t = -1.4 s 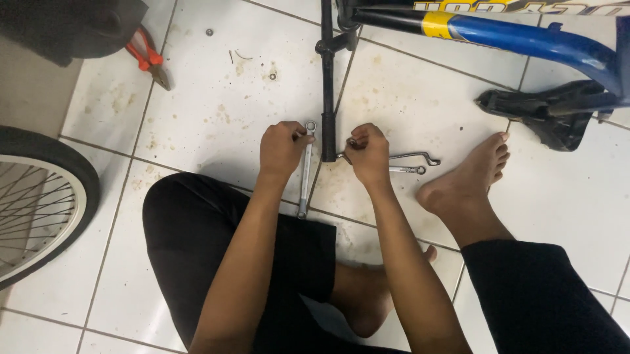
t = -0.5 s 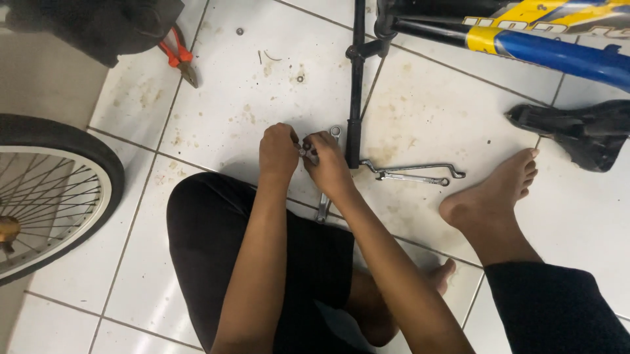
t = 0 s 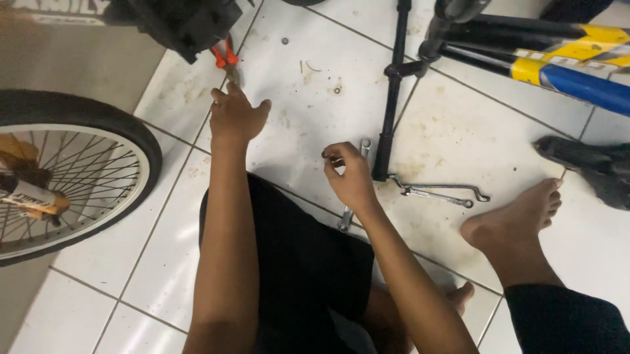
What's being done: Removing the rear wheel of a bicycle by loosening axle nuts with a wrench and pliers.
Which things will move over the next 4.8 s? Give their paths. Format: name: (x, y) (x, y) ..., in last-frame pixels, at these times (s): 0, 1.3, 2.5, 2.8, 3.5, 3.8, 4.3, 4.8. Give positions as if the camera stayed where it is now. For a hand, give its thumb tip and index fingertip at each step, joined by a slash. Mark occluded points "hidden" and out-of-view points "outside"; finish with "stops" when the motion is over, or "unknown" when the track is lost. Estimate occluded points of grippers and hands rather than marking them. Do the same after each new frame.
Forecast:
orange-handled pliers: (226, 59) (294, 103) (359, 154) (585, 70) hidden hidden hidden hidden
small metal nuts and washers: (334, 160) hidden (323, 171) stops
left hand: (267, 103)/(231, 89) (284, 122)/(280, 91) (343, 214)/(377, 112) (414, 157)/(427, 114) unknown
right hand: (326, 161)/(324, 153) (287, 129)/(286, 110) (354, 229)/(399, 126) unknown

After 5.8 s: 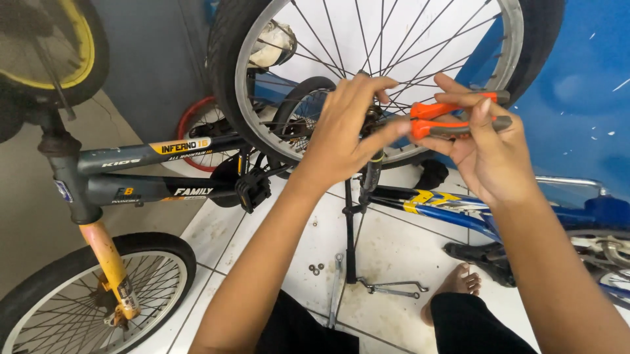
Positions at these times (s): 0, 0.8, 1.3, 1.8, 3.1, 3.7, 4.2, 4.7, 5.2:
orange-handled pliers: (438, 119) (436, 105) (439, 104) (433, 107) (432, 103) (420, 121) (418, 119) (437, 110) (428, 113)
left hand: (406, 126)/(397, 86) (430, 100)/(415, 106) (433, 98)/(422, 106) (379, 165)/(358, 140) (388, 151)/(343, 112) (388, 152)/(341, 113) stops
right hand: (479, 104)/(440, 103) (466, 109)/(441, 124) (475, 96)/(470, 94) (432, 102)/(462, 78) (437, 91)/(455, 70) (430, 108)/(439, 91) (432, 106)/(442, 95) (450, 107)/(471, 92) (431, 116)/(449, 69)

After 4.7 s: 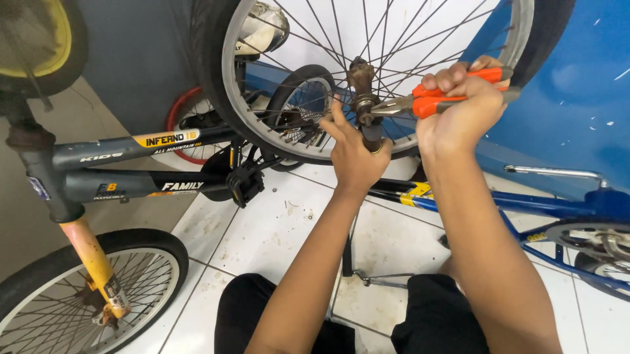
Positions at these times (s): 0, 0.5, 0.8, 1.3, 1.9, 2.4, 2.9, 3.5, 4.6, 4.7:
orange-handled pliers: (438, 98) (430, 101) (423, 100) (414, 114) (468, 150) (468, 131) (445, 95) (423, 89) (424, 87) (446, 74)
right hand: (451, 95)/(474, 78) (432, 105)/(453, 52) (426, 103)/(442, 64) (416, 117)/(425, 86) (466, 142)/(459, 107) (499, 126)/(502, 119) (459, 73)/(461, 89) (443, 66)/(451, 64) (444, 55)/(450, 55) (470, 47)/(478, 46)

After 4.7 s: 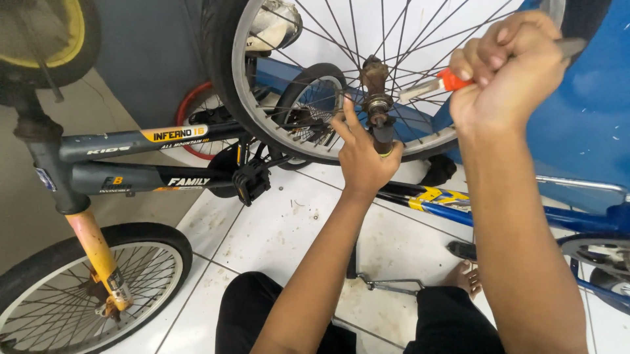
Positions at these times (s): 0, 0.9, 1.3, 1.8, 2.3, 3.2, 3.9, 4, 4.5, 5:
orange-handled pliers: (468, 76) (442, 91) (441, 90) (440, 90) (438, 92) (438, 97) (441, 180) (426, 184) (373, 188) (362, 194)
left hand: (397, 142)/(345, 99) (395, 142)/(343, 99) (396, 143)/(345, 98) (396, 143)/(344, 99) (395, 142)/(342, 98) (394, 142)/(343, 98) (374, 198)/(362, 159) (406, 230)/(392, 161) (381, 215)/(388, 179) (372, 215)/(372, 177)
right hand: (495, 48)/(505, 47) (462, 65)/(471, 65) (461, 67)/(472, 64) (459, 65)/(468, 65) (455, 67)/(462, 65) (457, 66)/(465, 74) (420, 171)/(422, 176) (404, 183)/(403, 188) (395, 150)/(390, 137) (373, 124)/(382, 111)

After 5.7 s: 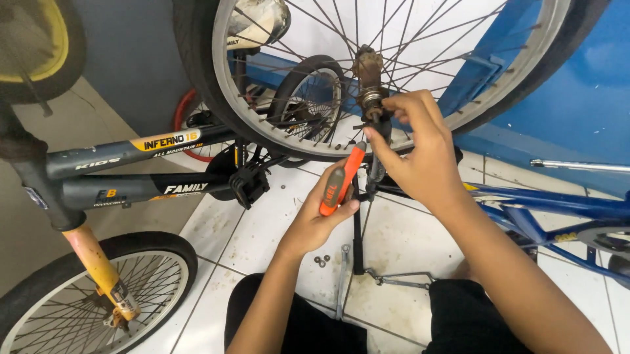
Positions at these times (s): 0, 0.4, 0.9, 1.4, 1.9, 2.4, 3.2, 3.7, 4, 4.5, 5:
orange-handled pliers: (342, 181) (327, 169) (387, 159) (412, 116) (400, 163) (415, 166) (462, 72) (458, 51) (462, 48) (434, 50) (426, 36)
left hand: (358, 201)/(353, 159) (352, 189)/(331, 147) (384, 228)/(364, 135) (397, 153)/(357, 127) (429, 153)/(376, 122) (398, 144)/(378, 119) (390, 144)/(376, 130) (389, 145)/(375, 133) (389, 143)/(377, 132) stops
right hand: (370, 128)/(386, 106) (380, 153)/(394, 174) (373, 180)/(369, 152) (458, 136)/(452, 120) (432, 163)/(462, 164) (410, 186)/(390, 167) (471, 18)/(485, 33) outside outside outside (407, 8)/(417, 13)

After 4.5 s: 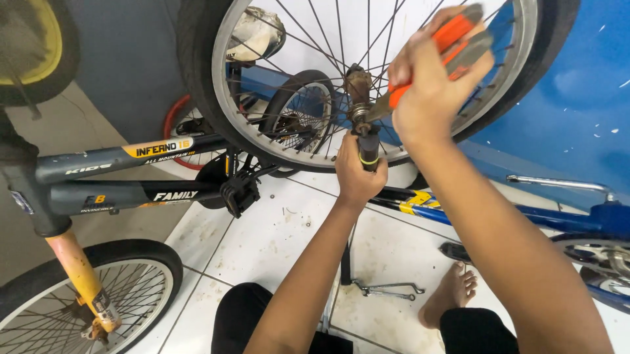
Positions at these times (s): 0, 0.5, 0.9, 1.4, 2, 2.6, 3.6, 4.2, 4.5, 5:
orange-handled pliers: (418, 77) (412, 64) (405, 54) (423, 112) (403, 127) (388, 128) (397, 125) (397, 120) stops
left hand: (377, 158)/(365, 144) (376, 159)/(365, 142) (377, 160)/(367, 138) (380, 150)/(361, 127) (379, 160)/(372, 132) (372, 149)/(365, 130) (383, 139)/(327, 122) (378, 142)/(342, 99) (377, 140)/(328, 101) (356, 115)/(322, 92)
right hand: (418, 33)/(429, 34) (394, 38)/(403, 44) (378, 35)/(389, 41) (397, 88)/(402, 84) (371, 138)/(372, 116) (363, 137)/(369, 116) (385, 137)/(403, 107) (393, 125)/(404, 101) (396, 123)/(406, 97) (391, 126)/(405, 95)

